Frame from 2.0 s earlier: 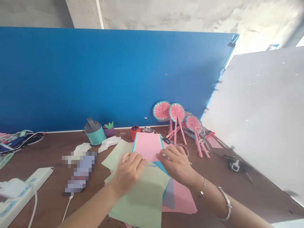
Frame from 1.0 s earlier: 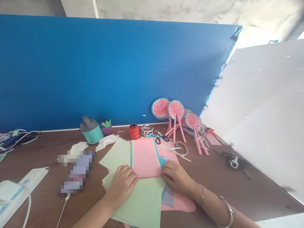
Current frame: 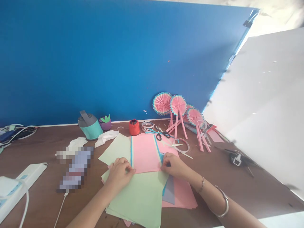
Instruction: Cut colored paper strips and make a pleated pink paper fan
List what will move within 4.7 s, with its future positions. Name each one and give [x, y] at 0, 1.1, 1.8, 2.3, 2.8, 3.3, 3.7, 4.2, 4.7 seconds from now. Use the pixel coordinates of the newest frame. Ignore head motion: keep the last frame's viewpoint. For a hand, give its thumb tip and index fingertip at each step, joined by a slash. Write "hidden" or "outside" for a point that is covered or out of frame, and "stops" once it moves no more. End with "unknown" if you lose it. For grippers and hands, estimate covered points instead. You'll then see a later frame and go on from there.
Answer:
pink paper sheet with blue edge strips: [145, 154] [146, 154] [143, 153] [146, 147] [145, 160] [145, 159] stops
left hand: [134, 169]/[130, 175] [129, 173]/[136, 173] [139, 173]/[139, 179] [135, 160]/[142, 148] [141, 179]/[142, 183] [134, 174]/[132, 180] [133, 173]/[131, 179] stops
right hand: [163, 168]/[165, 171] [164, 170]/[164, 176] [158, 174]/[156, 178] [161, 164]/[155, 156] [161, 175]/[156, 176] [162, 171]/[164, 176] [163, 170]/[165, 174] stops

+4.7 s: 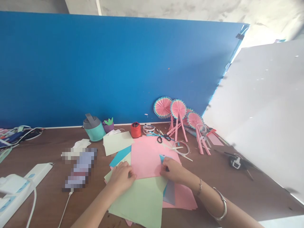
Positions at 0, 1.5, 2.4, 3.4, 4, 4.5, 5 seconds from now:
pink paper sheet with blue edge strips: [146, 160] [147, 152] [143, 150] [145, 160] [145, 159] stops
left hand: [134, 174]/[132, 180] [131, 170]/[129, 169] [138, 167]/[148, 155] [134, 175]/[135, 180] [134, 171]/[130, 178] [133, 171]/[130, 178] [138, 174]/[146, 172]
right hand: [163, 172]/[165, 174] [164, 165]/[160, 168] [165, 164]/[159, 152] [162, 171]/[163, 174] [163, 169]/[166, 170] [165, 168]/[165, 170] [156, 173]/[151, 173]

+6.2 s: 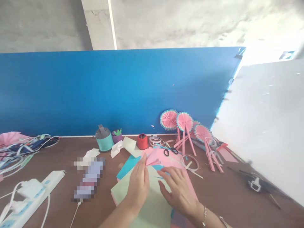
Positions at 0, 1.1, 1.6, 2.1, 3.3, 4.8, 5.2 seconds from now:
pink paper sheet with blue edge strips: [154, 158] [153, 165] [152, 166] [153, 165] [152, 159] [152, 162] [151, 164]
left hand: [146, 167]/[149, 156] [141, 175]/[143, 179] [139, 174]/[140, 178] [139, 175]/[148, 173] [148, 168]/[148, 176] [149, 174]/[154, 175] [144, 176]/[146, 181]
right hand: [163, 179]/[158, 175] [168, 175]/[163, 175] [168, 173]/[165, 172] [168, 172]/[162, 172] [164, 172]/[163, 175] [166, 173]/[165, 176] [166, 175]/[165, 180]

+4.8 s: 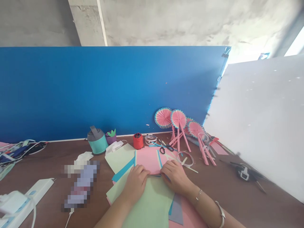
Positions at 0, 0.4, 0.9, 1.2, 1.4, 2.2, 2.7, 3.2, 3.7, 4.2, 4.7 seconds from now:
left hand: [145, 174]/[151, 175] [140, 177]/[143, 181] [137, 174]/[140, 177] [136, 173]/[138, 175] [136, 172]/[138, 174] [134, 174]/[138, 175] [144, 175]/[151, 174] [129, 181]/[135, 184] [146, 169]/[148, 176] [139, 170]/[145, 160] [143, 178]/[146, 182]
right hand: [163, 172]/[162, 175] [163, 174]/[162, 179] [164, 171]/[163, 175] [164, 170]/[162, 174] [164, 170]/[162, 174] [164, 170]/[162, 174] [161, 175]/[151, 175] [164, 175]/[162, 178] [160, 172]/[156, 174] [161, 175]/[155, 169] [161, 178]/[157, 176]

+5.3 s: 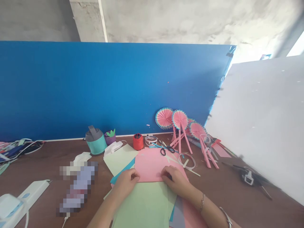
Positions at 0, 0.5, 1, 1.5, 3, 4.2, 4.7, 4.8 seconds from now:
pink paper sheet with blue edge strips: [151, 168] [150, 167] [149, 166] [149, 167] [149, 168] [150, 158] [150, 159] [148, 167]
left hand: [137, 177]/[140, 180] [136, 177]/[138, 178] [136, 176]/[137, 178] [136, 176]/[134, 183] [136, 176]/[132, 182] [150, 175]/[150, 174] [141, 173]/[147, 161] [143, 178]/[149, 168]
right hand: [165, 175]/[162, 178] [164, 175]/[164, 178] [163, 173]/[164, 178] [162, 172]/[169, 180] [162, 173]/[167, 180] [162, 174]/[161, 176] [165, 176]/[157, 166] [163, 178]/[159, 175]

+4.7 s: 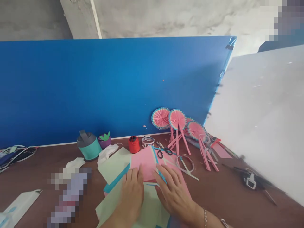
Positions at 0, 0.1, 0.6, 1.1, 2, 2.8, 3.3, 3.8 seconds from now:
pink paper sheet with blue edge strips: [144, 165] [142, 172] [146, 174] [146, 173] [146, 174] [146, 171] [144, 161] [146, 176]
left hand: [134, 180]/[141, 166] [137, 184]/[144, 173] [137, 186]/[141, 191] [132, 182]/[134, 186] [132, 184]/[133, 188] [118, 180]/[125, 185] [143, 169]/[147, 178] [140, 192]/[146, 192]
right hand: [159, 184]/[151, 173] [158, 184]/[153, 181] [162, 184]/[159, 188] [161, 179]/[161, 184] [163, 181]/[161, 184] [162, 183]/[163, 189] [157, 187]/[152, 186] [159, 185]/[156, 188]

